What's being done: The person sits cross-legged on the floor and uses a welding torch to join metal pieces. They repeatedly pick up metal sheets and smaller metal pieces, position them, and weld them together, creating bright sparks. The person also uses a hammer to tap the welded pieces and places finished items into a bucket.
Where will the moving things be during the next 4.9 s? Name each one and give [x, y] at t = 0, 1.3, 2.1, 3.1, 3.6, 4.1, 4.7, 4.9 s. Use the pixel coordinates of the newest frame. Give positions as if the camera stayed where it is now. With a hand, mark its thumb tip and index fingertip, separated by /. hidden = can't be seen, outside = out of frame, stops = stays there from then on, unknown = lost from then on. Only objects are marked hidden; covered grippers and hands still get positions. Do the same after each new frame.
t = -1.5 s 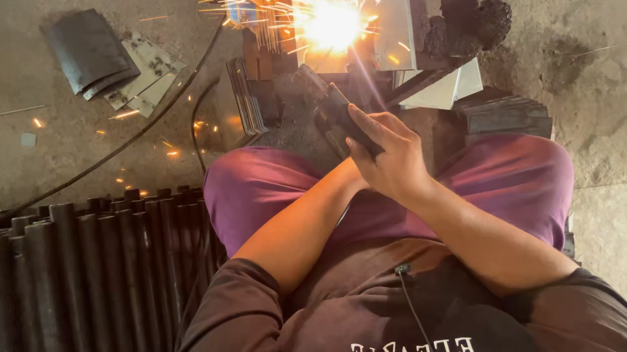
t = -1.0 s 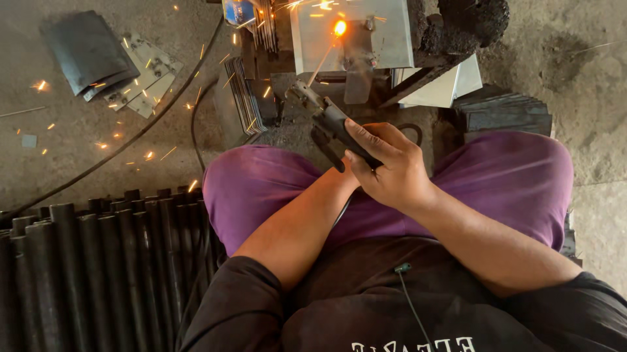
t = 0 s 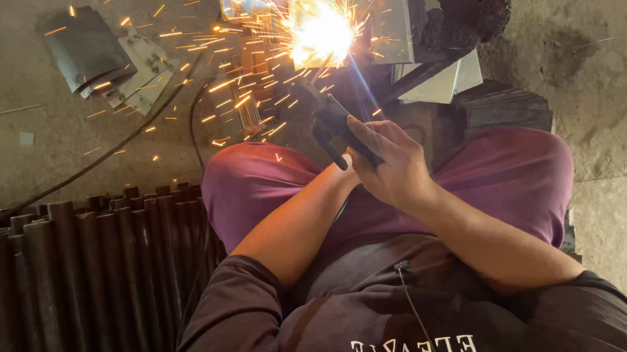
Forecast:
welding electrode holder with cable: [336, 117] [335, 116] [490, 73] [458, 86] [457, 88] stops
left hand: [375, 128]/[382, 121] [381, 132]/[387, 131] [368, 121]/[342, 96] [358, 119]/[338, 95] [355, 120]/[330, 98] stops
right hand: [352, 152]/[350, 119] [353, 151]/[351, 116] [477, 94]/[487, 60] [427, 111]/[453, 81] [429, 109]/[448, 86] [429, 108]/[446, 83] stops

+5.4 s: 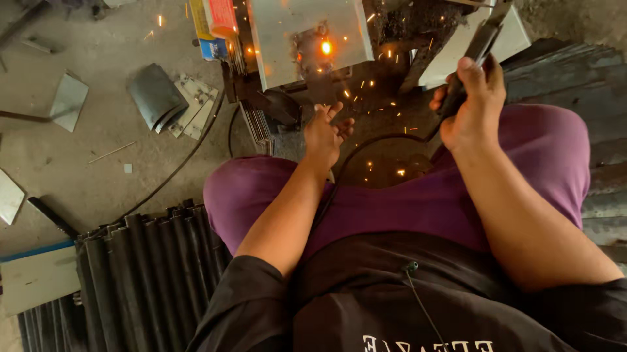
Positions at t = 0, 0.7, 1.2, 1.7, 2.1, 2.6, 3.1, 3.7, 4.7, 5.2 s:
welding electrode holder with cable: [476, 54] [476, 32] outside outside outside outside outside outside stops
metal sheet with welded tab: [309, 27] [327, 35] [342, 32] [355, 24] stops
left hand: [319, 107]/[331, 106] [294, 111]/[313, 119] [278, 101]/[293, 116] [295, 126]/[292, 114] [297, 122]/[299, 116] [299, 116]/[294, 109] stops
right hand: [460, 64]/[469, 53] [468, 55]/[483, 13] [440, 26]/outside [440, 24]/outside [449, 17]/outside [444, 18]/outside [444, 16]/outside [446, 22]/outside [441, 17]/outside [439, 19]/outside

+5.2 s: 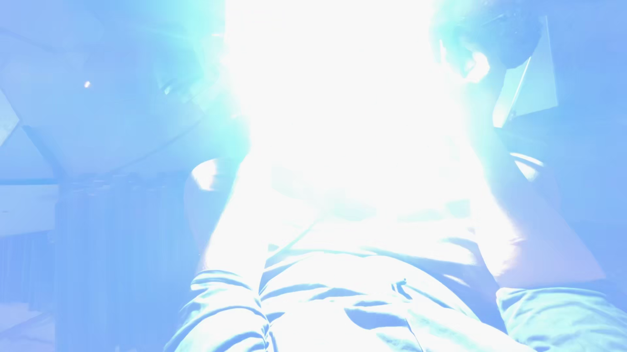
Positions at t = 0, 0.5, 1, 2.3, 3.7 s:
metal sheet with welded tab: [352, 44] [353, 44] [355, 41] [358, 32] outside
left hand: [285, 117]/[285, 110] [286, 116]/[283, 99] [287, 114]/[284, 98] [282, 84]/[287, 92] [328, 87]/[339, 102]
right hand: [426, 64]/[450, 30] [427, 66]/[451, 31] [428, 65]/[450, 30] [596, 221]/[585, 220] outside

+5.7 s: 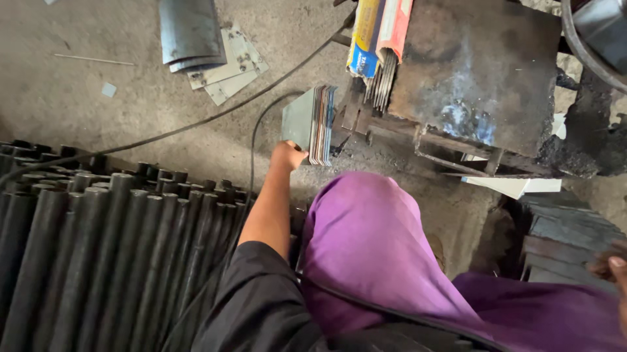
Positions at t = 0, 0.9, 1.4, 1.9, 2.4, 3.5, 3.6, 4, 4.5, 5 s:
silver sheet with folded edges: [298, 119] [275, 92] [509, 96] [509, 107] [511, 112] [526, 119] stops
dark flat metal strip: hidden hidden hidden hidden outside outside outside outside [497, 193] [501, 187]
left hand: [307, 153]/[298, 150] [274, 113]/[273, 109] [468, 165]/[475, 156] [487, 192]/[509, 172] [484, 193]/[513, 172] [533, 176]/[533, 160] [552, 181]/[545, 172] [574, 345]/[582, 349] [486, 215]/[487, 207] [490, 207]/[488, 196]
right hand: [611, 258]/[612, 251] [611, 311]/[615, 295] outside outside outside outside outside outside outside outside

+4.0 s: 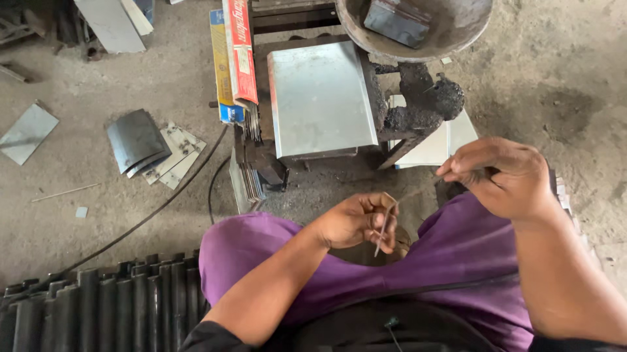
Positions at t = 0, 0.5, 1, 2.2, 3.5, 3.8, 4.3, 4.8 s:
welding electrode holder with cable: hidden hidden hidden [583, 128] [410, 150] [401, 155] [396, 155] [395, 155]
dark flat metal strip: [383, 227] [326, 153] [326, 148] [324, 143] stops
dark flat metal strip: [423, 188] [520, 197] hidden hidden hidden hidden hidden hidden
left hand: [380, 212]/[393, 212] [322, 170]/[323, 165] [321, 163]/[320, 158] [319, 158]/[316, 154] stops
right hand: [451, 169]/[453, 164] [539, 214]/[550, 198] [524, 243]/[513, 247] [606, 126]/[580, 108] [383, 182]/[417, 142] [374, 186]/[409, 146] [367, 185]/[402, 145] [369, 183]/[400, 146]

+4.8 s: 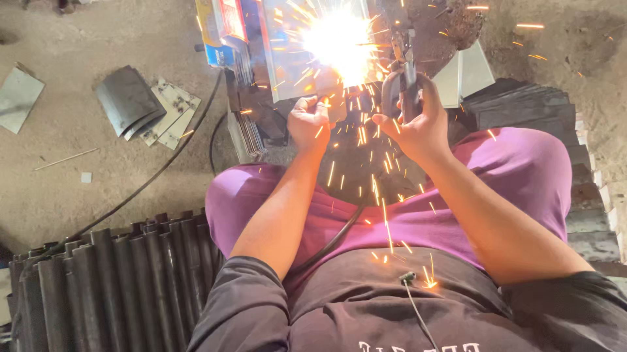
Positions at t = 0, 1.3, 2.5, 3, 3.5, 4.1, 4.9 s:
welding electrode holder with cable: [405, 86] [404, 83] [448, 61] [312, 151] [308, 159] [299, 146] [290, 146]
left hand: [323, 100]/[320, 98] [324, 95]/[320, 94] [328, 107]/[319, 110] [333, 113]/[334, 121] [337, 115]/[339, 122] [336, 113]/[340, 118] [329, 111]/[335, 113]
right hand: [377, 119]/[409, 76] [376, 118]/[408, 76] [427, 83]/[454, 37] [332, 174]/[321, 149] [317, 167]/[306, 142] [317, 169]/[306, 148] [308, 167]/[295, 144]

